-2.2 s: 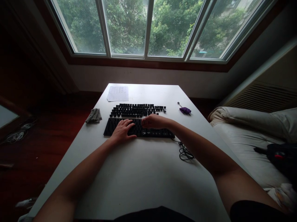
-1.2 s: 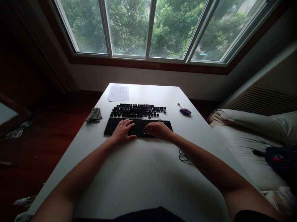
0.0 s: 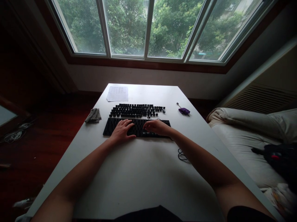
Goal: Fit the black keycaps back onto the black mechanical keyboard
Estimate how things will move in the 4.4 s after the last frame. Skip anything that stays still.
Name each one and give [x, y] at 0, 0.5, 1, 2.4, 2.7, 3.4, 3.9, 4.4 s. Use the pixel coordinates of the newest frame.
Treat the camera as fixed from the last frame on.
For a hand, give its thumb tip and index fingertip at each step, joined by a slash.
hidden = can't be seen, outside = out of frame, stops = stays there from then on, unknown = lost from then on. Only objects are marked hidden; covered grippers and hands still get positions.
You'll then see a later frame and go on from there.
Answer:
wire keycap puller: [145, 129] [145, 131] [146, 131] [147, 130] [148, 130] [145, 123] [146, 124] [145, 127]
black keycap: hidden hidden hidden hidden [145, 132] [141, 126] [140, 128] [138, 131]
left hand: [135, 136]/[135, 125] [135, 136]/[135, 125] [136, 136]/[135, 125] [135, 136]/[135, 125] [135, 136]/[135, 125] [137, 134]/[138, 128] [136, 132]/[138, 129] [135, 133]/[138, 131]
right hand: [146, 129]/[144, 129] [146, 130]/[145, 130] [148, 130]/[146, 130] [151, 129]/[148, 128] [152, 127]/[149, 128] [145, 125]/[144, 124] [145, 126]/[143, 125] [145, 129]/[142, 128]

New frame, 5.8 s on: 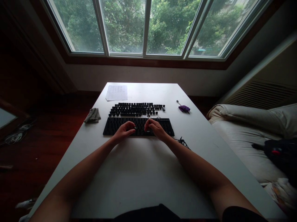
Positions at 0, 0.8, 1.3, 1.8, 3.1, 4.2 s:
wire keycap puller: [148, 123] [142, 131] [143, 130] [146, 117] [145, 114] [148, 115]
black keycap: [135, 128] [137, 131] [138, 130] [144, 116] [143, 113] hidden
right hand: [148, 126]/[147, 127] [139, 134]/[139, 133] [139, 133]/[139, 131] [146, 118]/[146, 116] [144, 116]/[143, 112] [147, 112]/[148, 115]

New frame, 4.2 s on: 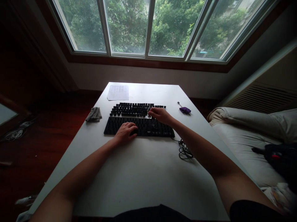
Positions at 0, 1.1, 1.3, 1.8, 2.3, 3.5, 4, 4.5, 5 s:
wire keycap puller: [150, 115] [149, 124] [149, 128] [152, 128] [153, 127] [148, 121] [148, 124] [149, 126] [152, 125]
black keycap: hidden hidden hidden hidden [149, 129] [140, 125] [139, 128] [139, 127] [137, 125]
left hand: [136, 134]/[138, 129] [136, 134]/[138, 130] [136, 134]/[138, 130] [136, 134]/[138, 130] [136, 134]/[138, 130] [138, 129]/[137, 125] [137, 129]/[138, 128] [137, 128]/[139, 127] [136, 127]/[136, 124]
right hand: [149, 113]/[150, 116] [149, 127]/[148, 128] [150, 131]/[148, 131] [155, 129]/[152, 129] [158, 126]/[154, 125] [149, 122]/[145, 121] [148, 126]/[144, 124] [148, 127]/[144, 126] [150, 122]/[149, 127]

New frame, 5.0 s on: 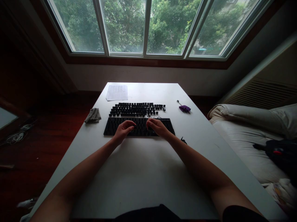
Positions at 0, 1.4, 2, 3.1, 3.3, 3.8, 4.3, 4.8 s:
wire keycap puller: [149, 125] [151, 117] [148, 115] [147, 112] [148, 111] [153, 121] [153, 125] [152, 130]
black keycap: [135, 125] [148, 114] [146, 114] hidden hidden hidden hidden hidden
left hand: [134, 127]/[134, 125] [137, 135]/[140, 129] [135, 135]/[137, 131] [135, 135]/[137, 131] [135, 135]/[137, 131] [136, 135]/[137, 132] [138, 139]/[138, 132] [136, 135]/[137, 129]
right hand: [148, 122]/[147, 127] [150, 116]/[150, 114] [148, 116]/[148, 114] [146, 113]/[147, 112] [148, 109]/[148, 111] [154, 121]/[152, 121] [153, 125]/[153, 124] [153, 131]/[151, 132]

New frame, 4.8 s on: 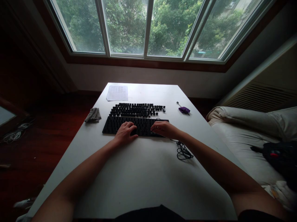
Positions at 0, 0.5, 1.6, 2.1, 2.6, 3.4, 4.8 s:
wire keycap puller: [153, 130] [157, 129] [157, 129] [154, 126] [148, 124] [147, 127] [150, 119]
black keycap: hidden hidden [153, 131] [147, 130] [141, 129] [139, 127] [149, 118]
left hand: [137, 136]/[137, 129] [137, 136]/[137, 129] [137, 136]/[137, 129] [138, 134]/[139, 129] [138, 133]/[139, 129] [136, 129]/[139, 127] [138, 134]/[140, 131]
right hand: [154, 131]/[152, 132] [158, 129]/[156, 128] [159, 129]/[157, 128] [154, 126]/[153, 125] [146, 126]/[145, 125] [146, 127]/[146, 127] [150, 121]/[149, 118]

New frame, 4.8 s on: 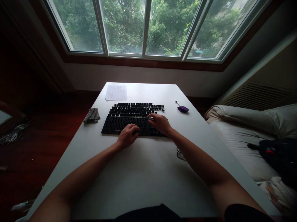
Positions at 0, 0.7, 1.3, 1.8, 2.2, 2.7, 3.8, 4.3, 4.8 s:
wire keycap puller: [149, 119] [154, 115] [153, 114] [153, 114] [153, 114] [153, 114] [156, 123] [154, 128] [156, 133]
right hand: [150, 121]/[149, 118] [153, 117]/[152, 114] [152, 116]/[152, 113] [153, 116]/[152, 113] [152, 116]/[152, 113] [152, 116]/[152, 113] [156, 123]/[156, 123] [154, 129]/[154, 130] [157, 133]/[156, 133]

